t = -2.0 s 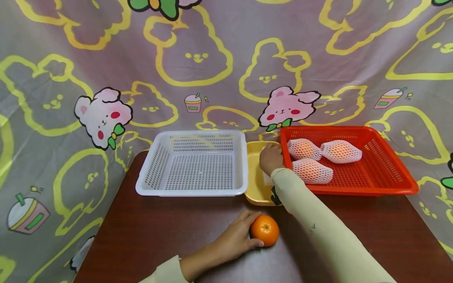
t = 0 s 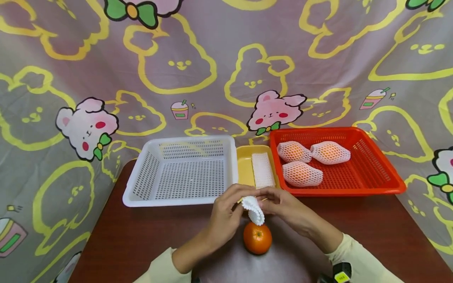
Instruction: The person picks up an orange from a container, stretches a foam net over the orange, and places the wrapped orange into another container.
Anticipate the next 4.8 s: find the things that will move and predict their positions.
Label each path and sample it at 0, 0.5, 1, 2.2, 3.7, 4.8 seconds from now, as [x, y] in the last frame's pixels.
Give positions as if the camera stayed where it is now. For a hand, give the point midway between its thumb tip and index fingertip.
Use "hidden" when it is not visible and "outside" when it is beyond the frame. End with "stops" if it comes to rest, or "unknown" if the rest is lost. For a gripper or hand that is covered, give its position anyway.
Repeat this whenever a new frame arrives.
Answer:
white foam net sleeve: [253, 210] [256, 211] [257, 212] [254, 192] [257, 227] [257, 239]
left hand: [253, 196] [249, 193] [249, 197] [230, 192] [240, 211] [246, 231]
right hand: [255, 199] [254, 201] [254, 202] [271, 191] [271, 215] [266, 221]

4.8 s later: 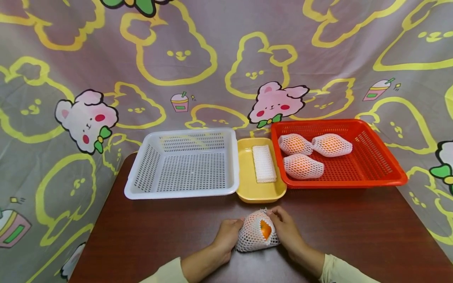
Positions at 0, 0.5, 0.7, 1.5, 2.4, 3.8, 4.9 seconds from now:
orange: [259, 230] [259, 225] [259, 224] [257, 220] [254, 209] [306, 172] hidden
white foam net sleeve: [258, 231] [258, 226] [258, 224] [256, 222] [254, 211] [306, 172] hidden
left hand: [247, 223] [248, 216] [247, 211] [251, 207] [247, 198] [277, 197] unknown
right hand: [267, 214] [266, 207] [265, 204] [264, 203] [257, 209] [306, 172] unknown

